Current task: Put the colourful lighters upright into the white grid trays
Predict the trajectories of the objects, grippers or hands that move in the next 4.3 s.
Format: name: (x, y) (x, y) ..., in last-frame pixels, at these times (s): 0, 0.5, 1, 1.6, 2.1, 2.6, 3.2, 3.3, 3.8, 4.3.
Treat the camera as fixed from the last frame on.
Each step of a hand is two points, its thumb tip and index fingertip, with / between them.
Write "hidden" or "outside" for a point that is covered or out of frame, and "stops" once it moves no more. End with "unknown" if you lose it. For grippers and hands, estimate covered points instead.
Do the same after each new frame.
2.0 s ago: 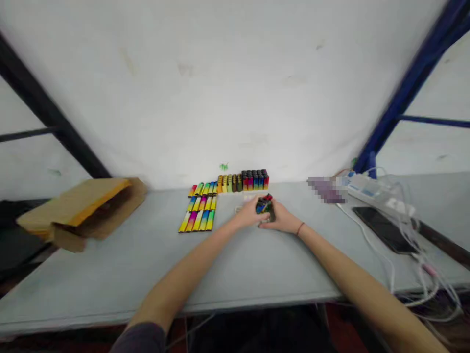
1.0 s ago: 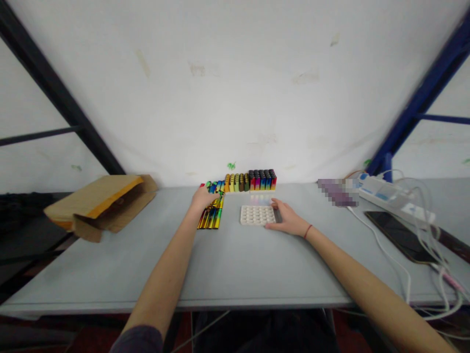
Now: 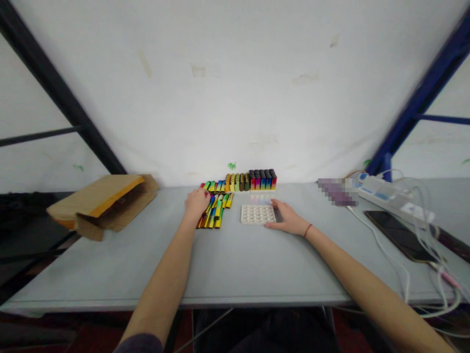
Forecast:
white grid tray: (258, 214) (258, 215) (282, 203) (298, 195) (279, 188) (262, 188) stops
white grid tray: (263, 190) (263, 190) (263, 190) (266, 192) (266, 215) stops
bunch of rainbow lighters: (252, 180) (252, 180) (252, 180) (252, 190) (251, 197) (248, 207) (245, 205) (246, 206) (245, 206) (227, 191)
bunch of rainbow lighters: (258, 180) (258, 180) (258, 180) (258, 194) (258, 207) (257, 208) (254, 206) (254, 206) (258, 206) (258, 206)
left hand: (208, 194)/(207, 194) (220, 212)/(221, 199) (225, 200)/(223, 186) (260, 184)/(263, 182) (258, 212)/(263, 208) (261, 221)/(253, 194) (255, 216)/(251, 198) (255, 216)/(251, 200) (253, 211)/(251, 201) (237, 192)/(232, 190)
right hand: (265, 227)/(267, 201) (266, 227)/(268, 201) (290, 213)/(289, 204) (304, 204)/(307, 197) (285, 195)/(285, 191) (270, 190)/(269, 185) (270, 228)/(269, 204) (269, 227)/(269, 207) (269, 222)/(270, 210) (269, 222)/(271, 210)

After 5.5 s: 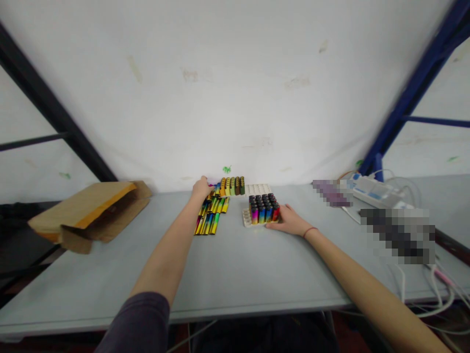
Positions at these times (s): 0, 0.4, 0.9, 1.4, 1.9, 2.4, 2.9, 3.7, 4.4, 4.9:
bunch of rainbow lighters: (254, 210) (254, 210) (254, 210) (253, 206) (250, 205) (248, 205) (217, 190) (210, 202) stops
left hand: (214, 188)/(207, 181) (212, 189)/(212, 185) (219, 193)/(213, 183) (262, 221)/(260, 201) (257, 215)/(252, 199) (255, 214)/(251, 199) (226, 194)/(219, 188) (212, 197)/(207, 191) (212, 202)/(207, 192) (210, 200)/(210, 200)

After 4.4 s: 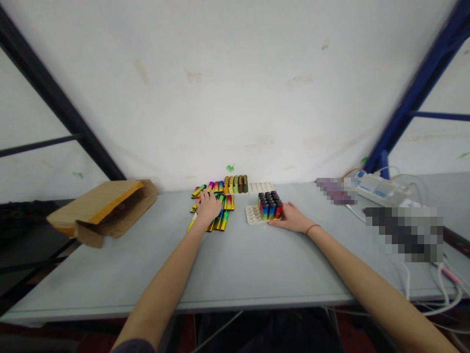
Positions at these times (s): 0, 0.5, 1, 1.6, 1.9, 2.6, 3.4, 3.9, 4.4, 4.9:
bunch of rainbow lighters: (264, 207) (264, 207) (262, 206) (259, 205) (259, 204) (214, 200) (217, 202) (208, 202) (207, 208) (205, 209)

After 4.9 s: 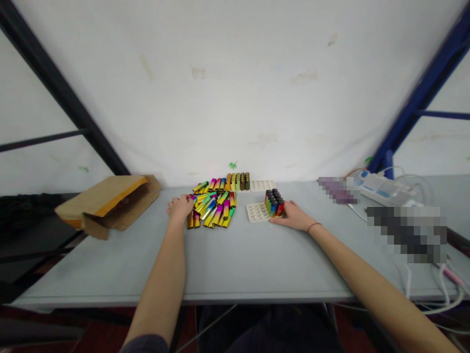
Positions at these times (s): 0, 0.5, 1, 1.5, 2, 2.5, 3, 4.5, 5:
bunch of rainbow lighters: (270, 203) (270, 203) (270, 203) (270, 203) (270, 201) (265, 199) (264, 196) (218, 180) (217, 181)
left hand: (190, 199)/(188, 198) (204, 194)/(207, 195) (208, 200)/(205, 201) (209, 209)/(205, 208) (276, 213)/(270, 193) (273, 209)/(268, 194) (270, 203)/(266, 196) (221, 179)/(212, 176) (217, 177)/(212, 178)

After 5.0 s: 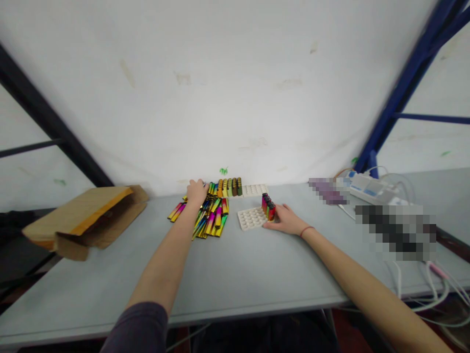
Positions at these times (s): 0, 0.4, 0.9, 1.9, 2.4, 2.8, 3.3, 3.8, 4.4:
bunch of red rainbow lighters: (268, 206) (268, 206) (268, 206) (268, 206) (268, 206) (269, 206) (266, 208) (266, 211) (269, 219)
left hand: (208, 184)/(203, 185) (201, 185)/(201, 186) (193, 191)/(195, 185) (196, 195)/(196, 195) unknown
right hand: (263, 226)/(263, 209) (263, 225)/(263, 209) (263, 225)/(264, 210) (263, 225)/(265, 212) (263, 225)/(264, 209) (265, 225)/(263, 203) (266, 226)/(264, 210) (273, 212)/(267, 212) (269, 203)/(265, 204)

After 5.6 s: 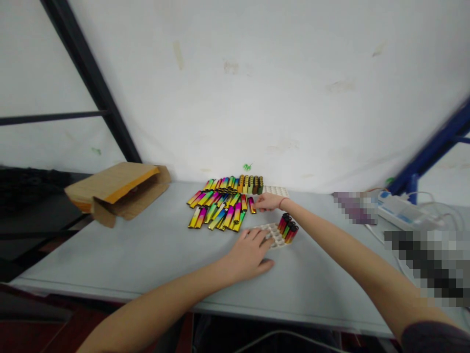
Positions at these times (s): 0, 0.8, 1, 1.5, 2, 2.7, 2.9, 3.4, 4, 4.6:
white grid tray: (269, 235) (274, 233) (267, 233) (268, 229) (270, 230) (271, 229) (287, 224) (303, 198) (302, 193) (302, 193)
bunch of red rainbow lighters: (288, 227) (286, 227) (288, 226) (286, 220) (230, 180) (222, 192) (222, 196) hidden hidden hidden
left hand: (273, 262)/(275, 242) (287, 246)/(277, 215) (301, 239)/(289, 215) (292, 224)/(287, 216) (243, 184)/(235, 183) (227, 193)/(219, 188) (223, 194)/(219, 192) (271, 220)/(272, 219) (276, 228)/(273, 214) (275, 226)/(272, 213)
right hand: (251, 210)/(258, 211) (285, 216)/(277, 212) (292, 249)/(276, 221) (279, 246)/(274, 221) (280, 245)/(276, 222) (280, 243)/(277, 220) (296, 235)/(294, 218) (307, 205)/(310, 201) (280, 216)/(279, 208) (280, 217)/(279, 209)

